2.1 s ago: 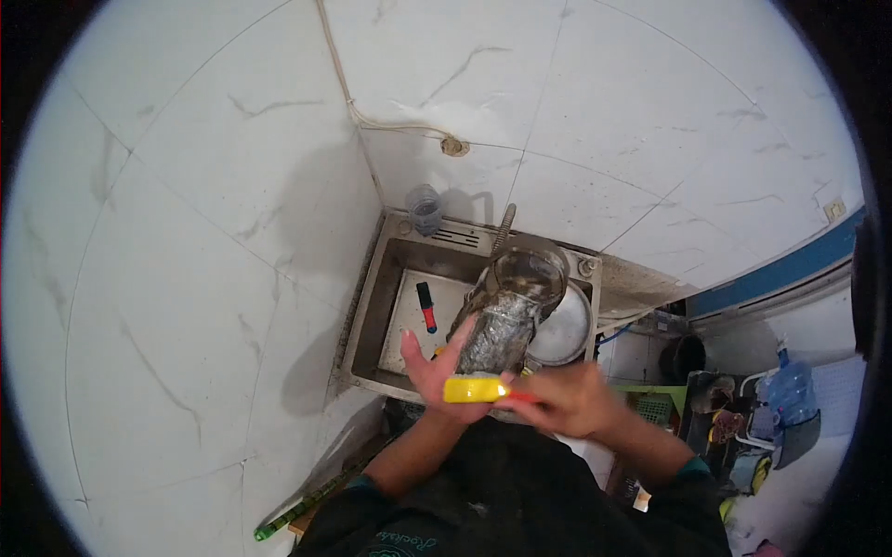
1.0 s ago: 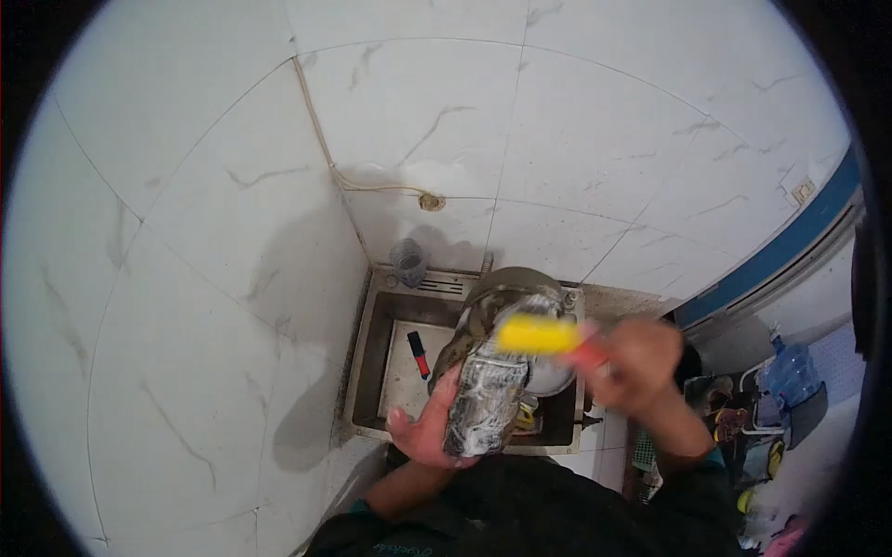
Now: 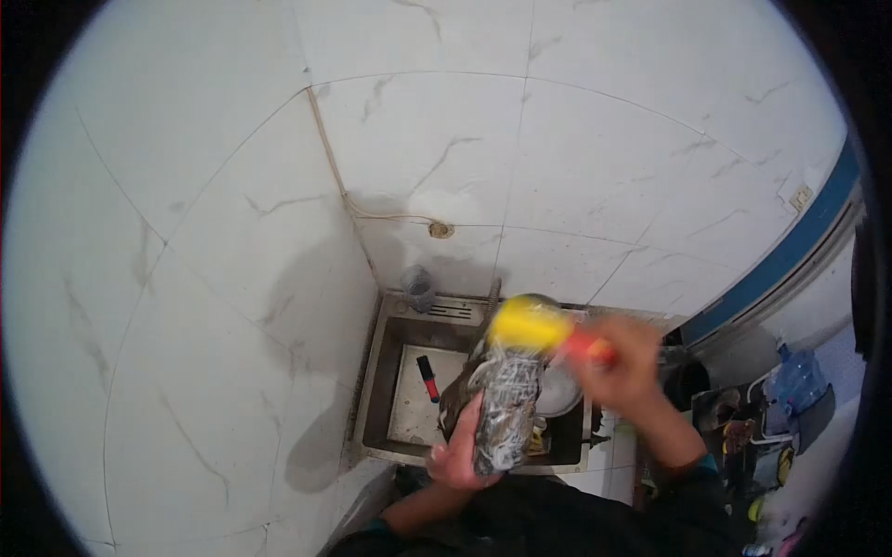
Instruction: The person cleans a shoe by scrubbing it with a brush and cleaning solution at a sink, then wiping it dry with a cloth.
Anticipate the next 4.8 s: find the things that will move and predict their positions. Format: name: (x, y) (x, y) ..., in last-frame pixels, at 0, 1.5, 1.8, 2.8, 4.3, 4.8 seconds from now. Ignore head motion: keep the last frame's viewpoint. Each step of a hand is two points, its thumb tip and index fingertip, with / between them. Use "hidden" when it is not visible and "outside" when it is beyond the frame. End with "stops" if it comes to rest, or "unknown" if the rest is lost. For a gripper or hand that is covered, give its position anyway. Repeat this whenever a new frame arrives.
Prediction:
olive camouflage sneaker: (502, 387) (494, 394) (496, 412) (592, 411) (622, 434) (633, 428)
yellow brush with red handle: (548, 333) (526, 395) (577, 356) (601, 461) (626, 402) (648, 479)
left hand: (485, 404)/(556, 423) (400, 415)/(470, 379) (412, 425)/(481, 389) (488, 461)/(597, 407) (587, 418)/(604, 401) (586, 433)/(625, 402)
right hand: (566, 348)/(574, 336) (544, 403)/(549, 398) (554, 409)/(554, 409) (618, 453)/(616, 450) (634, 393)/(629, 379) (659, 450)/(658, 441)

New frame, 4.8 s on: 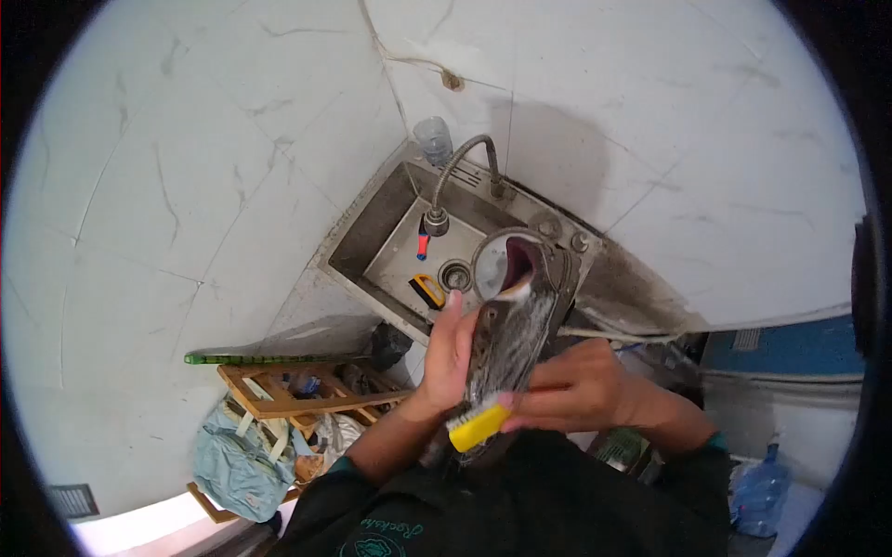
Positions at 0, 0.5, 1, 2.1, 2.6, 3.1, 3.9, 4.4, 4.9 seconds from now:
olive camouflage sneaker: (510, 341) (517, 363) (518, 342) (468, 293) (451, 192) (397, 249) (394, 282) (462, 285) (458, 269)
yellow brush with red handle: (491, 421) (557, 310) (529, 363) (496, 265) (395, 235) (377, 231) (392, 269) (474, 214) (527, 217)
left hand: (445, 300)/(518, 301) (423, 302)/(519, 294) (403, 297)/(521, 282) (349, 255)/(476, 247) (329, 207)/(464, 196) (304, 217)/(461, 208) (336, 244)/(478, 250) (372, 298)/(477, 244) (373, 278)/(471, 225)
right hand: (529, 398)/(534, 385) (542, 367)/(547, 348) (558, 342)/(563, 328) (511, 273)/(523, 262) (444, 230)/(467, 222) (396, 228)/(405, 220) (418, 239)/(436, 240) (488, 192)/(514, 196) (554, 193)/(580, 224)

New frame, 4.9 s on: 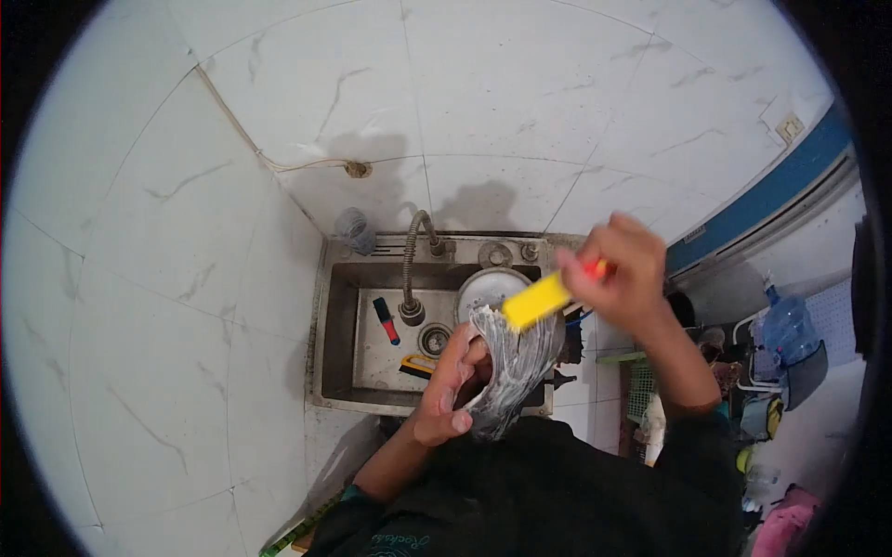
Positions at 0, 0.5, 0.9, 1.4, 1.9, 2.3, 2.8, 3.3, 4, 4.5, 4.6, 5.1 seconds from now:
olive camouflage sneaker: (516, 365) (507, 359) (448, 360) (415, 384) (427, 388) (421, 397) (429, 404) (455, 414) (387, 389) (411, 401) (404, 387) (365, 365)
yellow brush with red handle: (549, 292) (524, 385) (534, 249) (521, 301) (468, 431) (466, 426) (468, 452) (462, 377) (426, 396) (400, 342) (399, 465) (415, 435)
left hand: (467, 421)/(486, 315) (490, 454)/(494, 330) (426, 440)/(418, 339) (352, 410)/(394, 366) (371, 397)/(434, 360) (365, 426)/(427, 372) (362, 437)/(432, 377) (364, 459)/(423, 376) (332, 472)/(362, 370) (299, 447)/(392, 364) (296, 438)/(397, 365) (275, 446)/(356, 348)
right hand: (560, 260)/(595, 277) (531, 333)/(577, 333) (541, 238)/(560, 248) (535, 302)/(538, 293) (492, 412)/(489, 386) (488, 426)/(490, 400) (492, 449)/(490, 429) (489, 412)/(488, 380) (448, 408)/(448, 379) (423, 416)/(428, 396) (430, 441)/(429, 417) (448, 457)/(434, 426)

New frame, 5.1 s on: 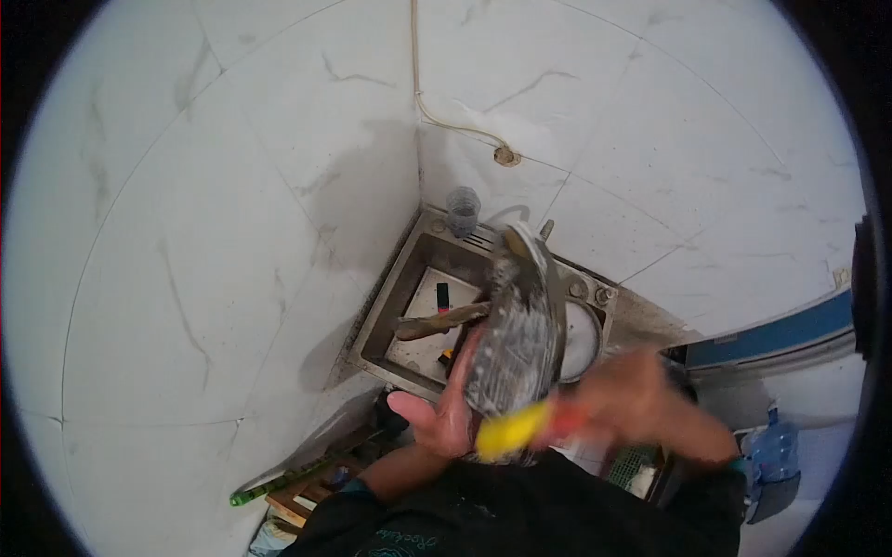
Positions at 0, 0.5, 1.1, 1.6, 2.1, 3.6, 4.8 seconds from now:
olive camouflage sneaker: (516, 341) (514, 338) (501, 297) (473, 310) (502, 346) (388, 307) (706, 522)
yellow brush with red handle: (530, 425) (582, 280) (553, 318) (521, 354) (557, 274) (510, 356) hidden
grey cloth: hidden hidden hidden hidden hidden (692, 451) (647, 541)
left hand: (369, 398)/(497, 322) (381, 411)/(492, 321) (538, 386)/(492, 306) (479, 380)/(458, 294) (401, 330)/(492, 298) (288, 337)/(360, 280) (724, 512)/(714, 514)
right hand: (554, 452)/(556, 419) (579, 340)/(600, 327) (556, 338)/(584, 327) (539, 350)/(564, 339) (535, 400)/(545, 379) (520, 371)/(526, 357) (660, 553)/outside

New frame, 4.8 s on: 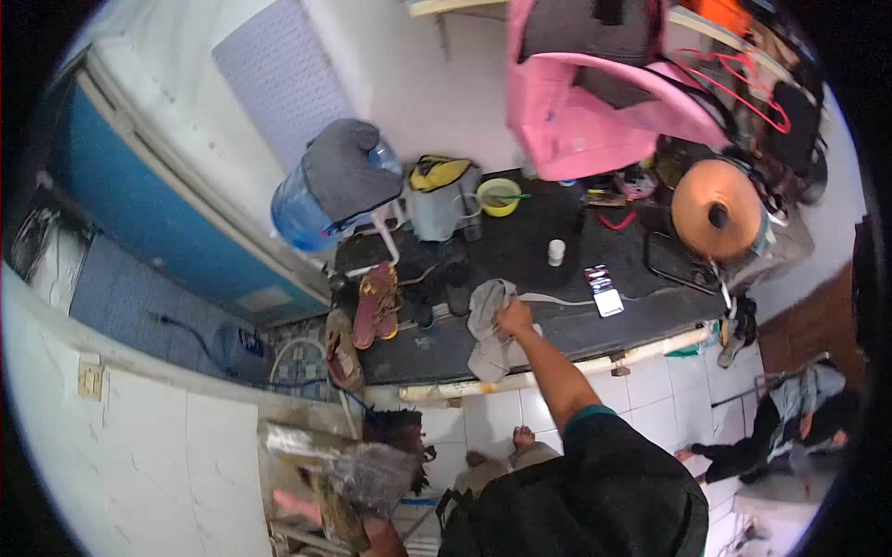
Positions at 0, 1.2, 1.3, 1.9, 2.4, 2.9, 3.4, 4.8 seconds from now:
olive camouflage sneaker: (341, 471) (400, 318) (434, 309) hidden hidden hidden hidden (688, 339)
grey cloth: (491, 323) (438, 246) (484, 223) (557, 297) (650, 311) (665, 391) (719, 355) (736, 352)
left hand: (308, 477)/(343, 425) (368, 295)/(445, 280) (389, 300)/(471, 286) unknown
right hand: (496, 305)/(510, 302) (374, 253)/(387, 220) (433, 190)/(442, 176) (590, 377)/(604, 335) (684, 426)/(745, 324) (631, 396)/(677, 355) (677, 394)/(677, 340) (703, 377)/(711, 312)

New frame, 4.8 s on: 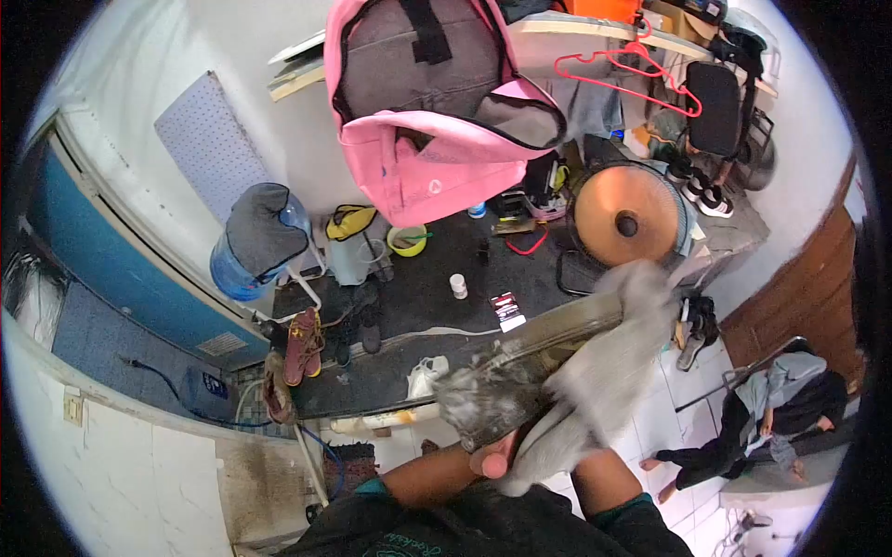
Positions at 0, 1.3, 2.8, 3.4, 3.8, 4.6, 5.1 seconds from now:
olive camouflage sneaker: (523, 369) (498, 393) hidden (434, 398) (510, 397) (531, 399) (537, 370)
grey cloth: (606, 376) (648, 414) (492, 369) (498, 387) (665, 395) (663, 387) (615, 428)
left hand: (473, 407)/(551, 378) (497, 376)/(506, 374) (497, 470)/(509, 407) (518, 445)/(517, 368) (530, 465)/(541, 412) (563, 464)/(577, 452) (614, 427)/(628, 404)
right hand: (522, 411)/(530, 342) (666, 422)/(645, 371) (474, 428)/(483, 377) (505, 413)/(520, 362) (745, 408)/(761, 351) (631, 457)/(629, 382) (591, 499)/(583, 456)

